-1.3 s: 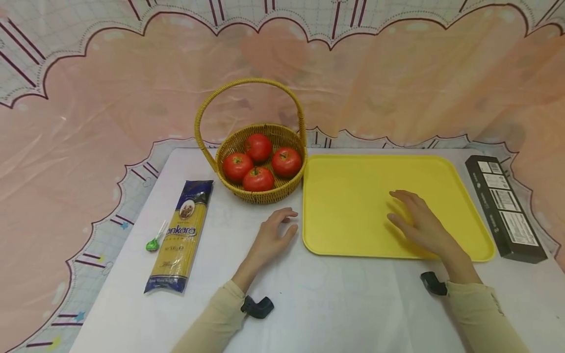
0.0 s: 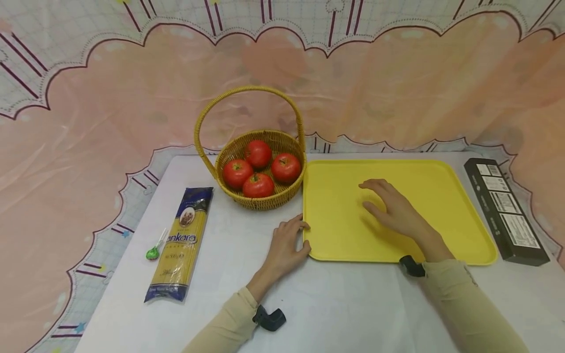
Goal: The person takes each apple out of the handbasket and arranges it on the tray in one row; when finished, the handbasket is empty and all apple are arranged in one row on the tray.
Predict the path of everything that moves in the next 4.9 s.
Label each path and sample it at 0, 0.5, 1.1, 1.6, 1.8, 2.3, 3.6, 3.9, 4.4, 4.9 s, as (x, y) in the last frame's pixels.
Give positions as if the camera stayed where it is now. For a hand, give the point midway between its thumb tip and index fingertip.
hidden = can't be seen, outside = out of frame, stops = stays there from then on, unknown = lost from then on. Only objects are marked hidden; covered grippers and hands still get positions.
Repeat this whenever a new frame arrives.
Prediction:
right hand: (356, 196) (340, 185) (314, 172) (292, 170) (285, 169) (274, 173) (270, 177) (268, 176) (271, 173) (276, 170)

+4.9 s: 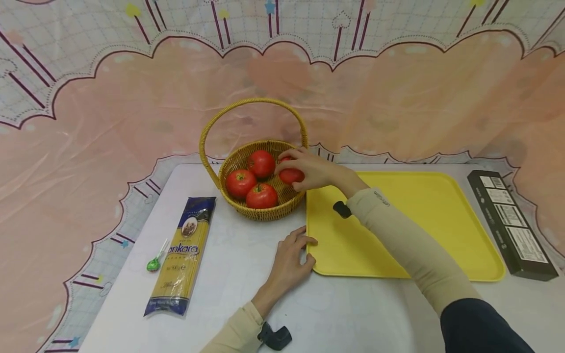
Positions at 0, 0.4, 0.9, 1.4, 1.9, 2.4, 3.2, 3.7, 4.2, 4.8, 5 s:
red apple: (292, 172) (302, 166) (313, 165) (326, 167) (335, 172) (341, 178) (343, 183) (343, 184) (342, 184) (347, 184) (347, 184)
right hand: (280, 179) (289, 175) (300, 174) (311, 176) (321, 179) (327, 183) (328, 188) (328, 188) (327, 189) (322, 181) (319, 179)

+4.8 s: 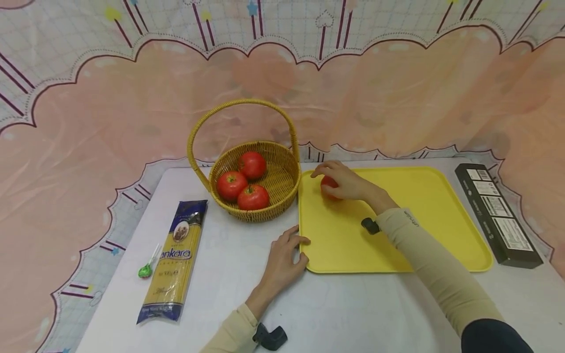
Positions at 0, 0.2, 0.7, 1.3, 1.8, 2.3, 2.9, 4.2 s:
right hand: (312, 182) (309, 181) (297, 181) (279, 185) (267, 193) (254, 197) (243, 198) (237, 206)

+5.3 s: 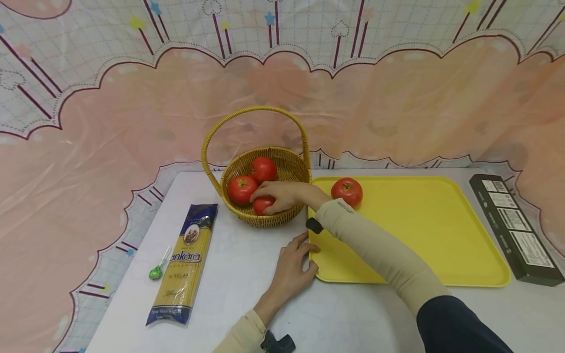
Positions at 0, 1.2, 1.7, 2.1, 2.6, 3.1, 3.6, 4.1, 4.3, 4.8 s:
red apple: (266, 202) (278, 196) (286, 190) (293, 186) (303, 182) (318, 188) (334, 192) (348, 190) (352, 188) (363, 184)
right hand: (253, 207) (265, 196) (272, 189) (280, 185) (290, 182) (306, 188) (323, 191) (334, 188) (338, 187) (348, 183)

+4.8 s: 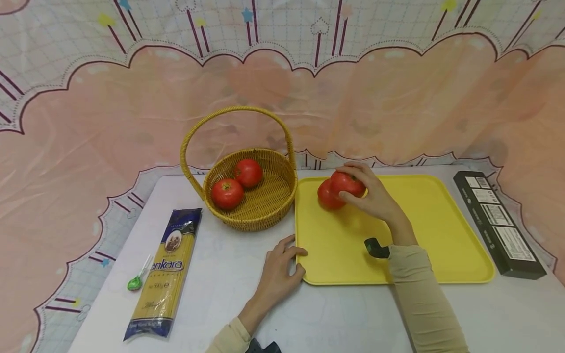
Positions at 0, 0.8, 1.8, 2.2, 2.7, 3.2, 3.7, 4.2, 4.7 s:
red apple: (348, 184) (362, 183) (365, 190) stops
right hand: (333, 183) (347, 181) (351, 187) (350, 190) (350, 188) (351, 185) (341, 181) (321, 179) (294, 183)

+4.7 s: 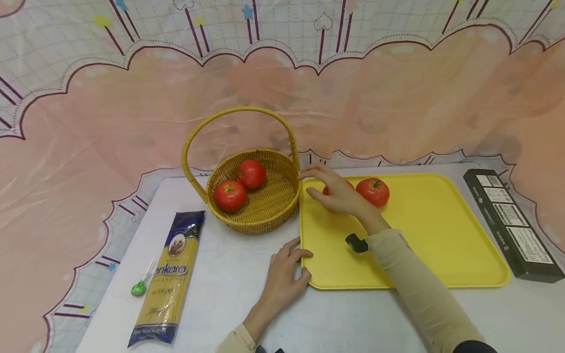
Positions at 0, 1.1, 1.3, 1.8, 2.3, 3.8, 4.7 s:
red apple: (252, 175) (252, 175) (252, 175) (252, 175) (251, 175) (263, 183) (265, 187)
right hand: (298, 185) (266, 181) (265, 183) (255, 178) (243, 176) (250, 187) (251, 190)

